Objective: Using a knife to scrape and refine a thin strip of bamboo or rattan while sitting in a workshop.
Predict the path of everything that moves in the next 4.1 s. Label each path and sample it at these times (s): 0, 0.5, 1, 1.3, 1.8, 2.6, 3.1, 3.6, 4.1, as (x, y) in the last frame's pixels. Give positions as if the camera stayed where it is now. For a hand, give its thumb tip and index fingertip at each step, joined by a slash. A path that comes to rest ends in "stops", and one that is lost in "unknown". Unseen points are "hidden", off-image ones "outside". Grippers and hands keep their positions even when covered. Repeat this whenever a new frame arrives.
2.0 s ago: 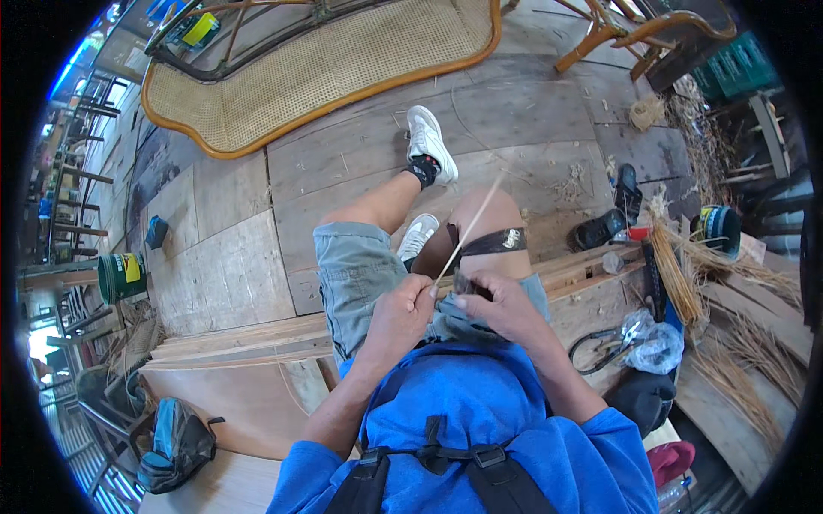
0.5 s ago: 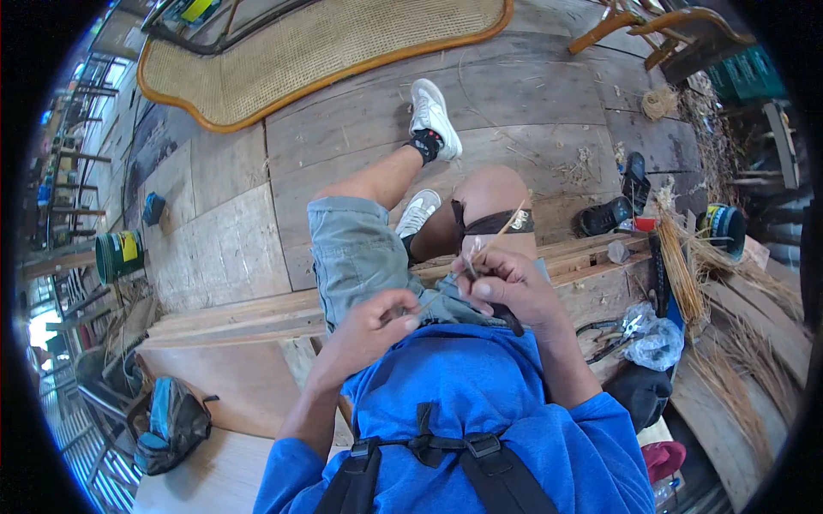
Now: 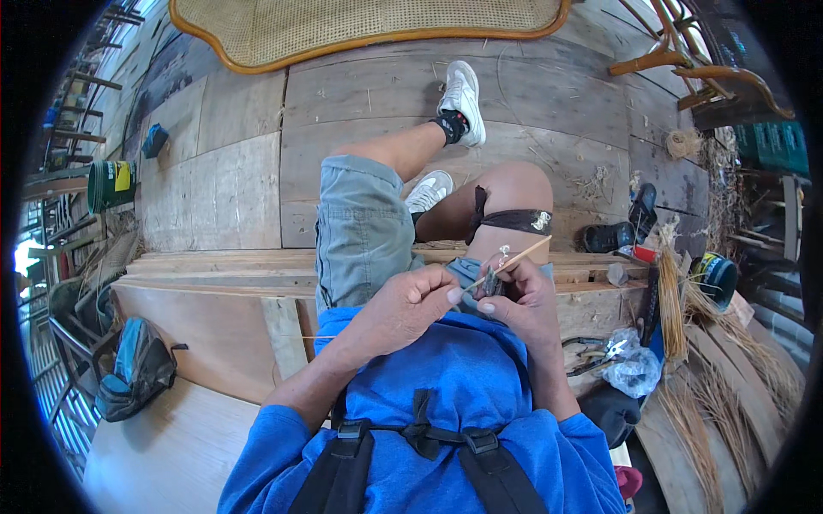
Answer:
dark-handled knife: (491, 285) (554, 285) (481, 284) (500, 274) (546, 291) (505, 318) (579, 290) (646, 287) (478, 296)
thin rattan strip: (465, 290) (457, 299) (455, 288) (462, 290) (444, 280) (433, 291) (356, 222) (454, 211) (454, 236)
left hand: (460, 292)/(457, 302) (449, 301)/(446, 309) (455, 290)/(453, 297) (456, 288)/(455, 304) (443, 287)/(441, 292) (405, 312)/(406, 307) (342, 271)/(344, 273) (341, 220)/(341, 219) (432, 249)/(436, 256)
right hand: (478, 306)/(487, 268) (547, 275)/(555, 250) (469, 307)/(472, 271) (483, 292)/(490, 263) (531, 252)/(528, 237) (487, 273)/(479, 272) (574, 256)/(570, 240) (681, 252)/(667, 229) (458, 251)/(449, 239)

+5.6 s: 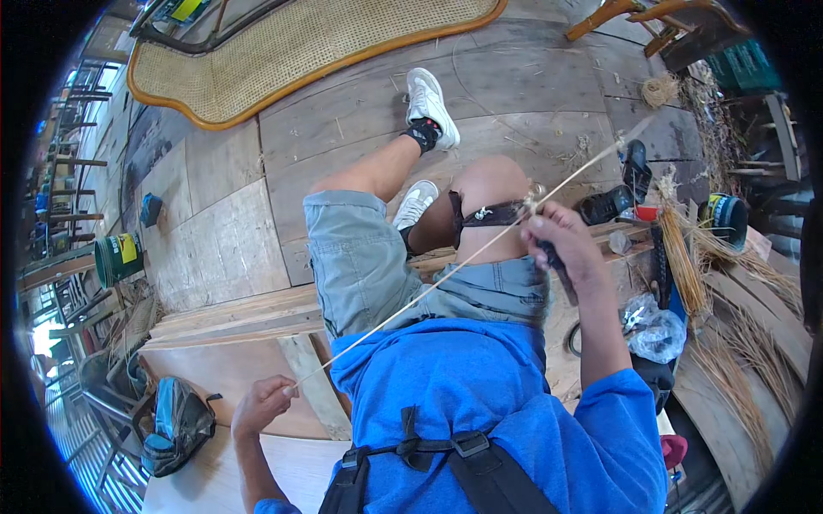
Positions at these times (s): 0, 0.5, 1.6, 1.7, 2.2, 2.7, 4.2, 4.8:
dark-handled knife: (553, 257) (497, 305) (660, 243) (632, 219) (518, 204) (520, 213) hidden (702, 272)
thin rattan strip: (431, 288) (479, 245) (208, 358) (168, 375) (319, 401) hidden hidden hidden
left hand: (301, 370)/(305, 376) (442, 277)/(442, 274) (177, 322)/(187, 332) (124, 351)/(134, 351) (279, 400)/(282, 399) (346, 411)/(355, 413) (580, 496)/(595, 471) (549, 321)/(549, 312)
right hand: (538, 221)/(532, 221) (469, 266)/(464, 264) (663, 194)/(652, 190) (636, 178)/(624, 175) (500, 157)/(483, 157) (492, 157)/(487, 164) (697, 247)/(699, 252) (692, 274)/(690, 273)

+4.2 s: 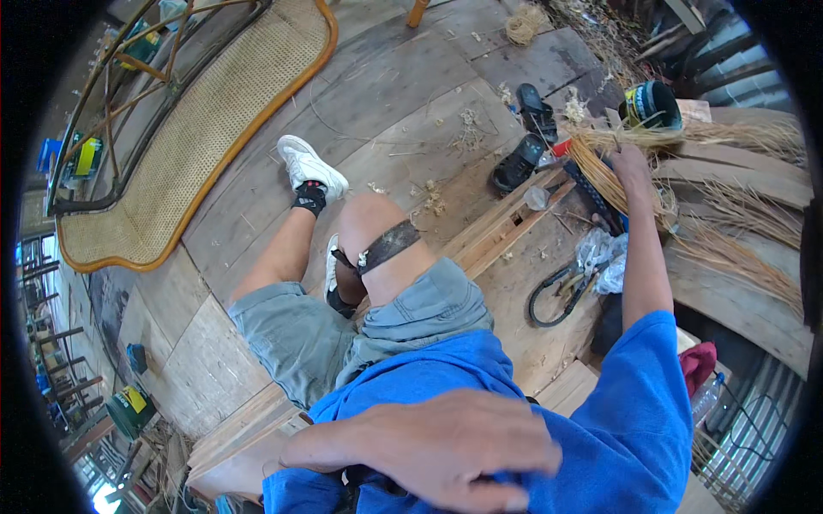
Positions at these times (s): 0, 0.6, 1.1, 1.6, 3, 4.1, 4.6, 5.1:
dark-handled knife: hidden (624, 172) (594, 247) (603, 287) (477, 300) hidden hidden hidden
thin rattan strip: hidden hidden (568, 188) (556, 268) (522, 215) (465, 241) (447, 310) (431, 303)
left hand: (507, 510)/(534, 473) (452, 332)/(453, 322) (518, 273)/(518, 262) (512, 289)/(517, 282) (459, 249)/(467, 251) (421, 321)/(425, 320) (362, 299)/(378, 296) (344, 281)/(328, 281)
right hand: (609, 149)/(616, 152) (614, 181)/(612, 181) (584, 238)/(585, 232) (589, 267)/(592, 259) (476, 238)/(466, 255) (493, 213)/(474, 219) (500, 202)/(488, 203) (378, 392)/(379, 378)

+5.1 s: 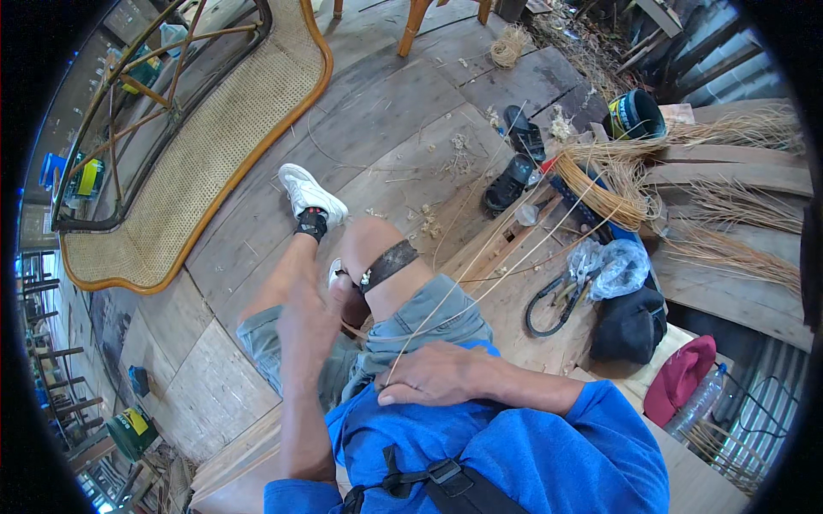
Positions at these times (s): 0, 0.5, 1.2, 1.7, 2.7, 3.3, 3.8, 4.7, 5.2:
dark-handled knife: hidden hidden hidden hidden (407, 281) (442, 296) (394, 287) (503, 168) (558, 147)
thin rattan strip: (431, 315) (454, 317) (435, 182) (314, 260) (379, 275) (304, 326) (351, 191) (387, 225) (445, 135)
left hand: (348, 298)/(332, 300) (372, 286)/(389, 291) (271, 314)/(264, 301) (314, 298)/(315, 290) (372, 299)/(380, 303) (416, 350)/(410, 349) (389, 347)/(381, 323) (209, 445)/(210, 445) (199, 411)/(194, 403)
right hand: (384, 399)/(384, 389) (381, 412)/(381, 391) (531, 171)/(543, 178) (393, 278)/(386, 273) (388, 251)/(379, 264) (403, 248)/(397, 261) (364, 270)/(365, 268) (507, 117)/(511, 124) (568, 87)/(568, 97)

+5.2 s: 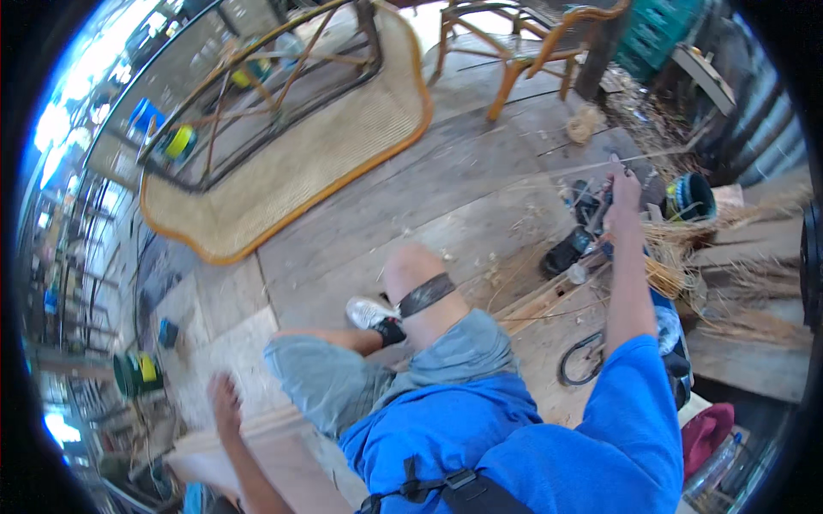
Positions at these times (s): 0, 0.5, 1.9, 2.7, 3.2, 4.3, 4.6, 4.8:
dark-handled knife: (602, 212) (483, 260) (439, 286) (421, 286) (427, 277) (436, 276) (440, 269) (462, 240)
thin rattan strip: (514, 186) (415, 290) (379, 384) (391, 358) (426, 245) (344, 377) (303, 403) (280, 416)
left hand: (223, 376)/(220, 369) (409, 317)/(405, 325) (343, 392)/(342, 394) (372, 422)/(374, 430) (417, 294)/(411, 302) (273, 465)/(276, 472) (214, 489)/(216, 490) (261, 414)/(264, 413)
right hand: (613, 160)/(613, 168) (485, 266)/(482, 265) (437, 294)/(444, 273) (419, 296)/(431, 279) (431, 291)/(440, 276) (437, 286)/(445, 260) (438, 278)/(452, 264) (443, 224)/(447, 231)

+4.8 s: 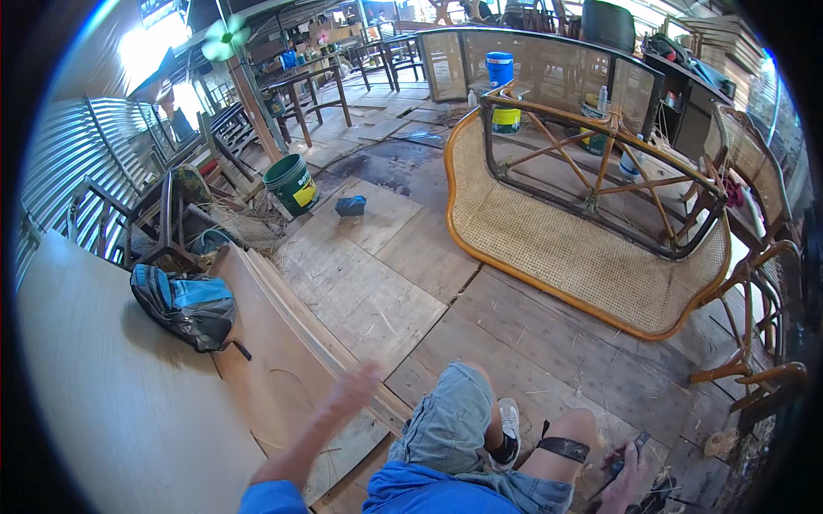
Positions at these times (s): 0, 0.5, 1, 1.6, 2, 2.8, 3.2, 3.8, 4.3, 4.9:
dark-handled knife: (624, 463) (544, 442) (676, 426) (600, 453) (574, 451) (570, 448) (571, 444) (598, 451) (592, 442) (667, 455)
thin rattan strip: (386, 392) (511, 436) (514, 464) (578, 442) (568, 443) (578, 434) (527, 449) (517, 442) (520, 458) (555, 441)
left hand: (380, 375)/(377, 371) (494, 441)/(492, 442) (483, 467)/(474, 464) (561, 451)/(546, 455) (531, 454)/(515, 460) (564, 440)/(544, 443) (501, 460)/(486, 462) (474, 459)/(473, 457) (483, 467)/(483, 463) (514, 453)/(502, 458)
right hand: (630, 443)/(624, 447) (548, 424)/(549, 424) (686, 407)/(679, 412) (598, 456)/(600, 458) (568, 457)/(578, 458) (568, 452)/(575, 457) (568, 448)/(575, 456) (589, 449)/(586, 452) (579, 438)/(575, 439) (665, 444)/(664, 447)

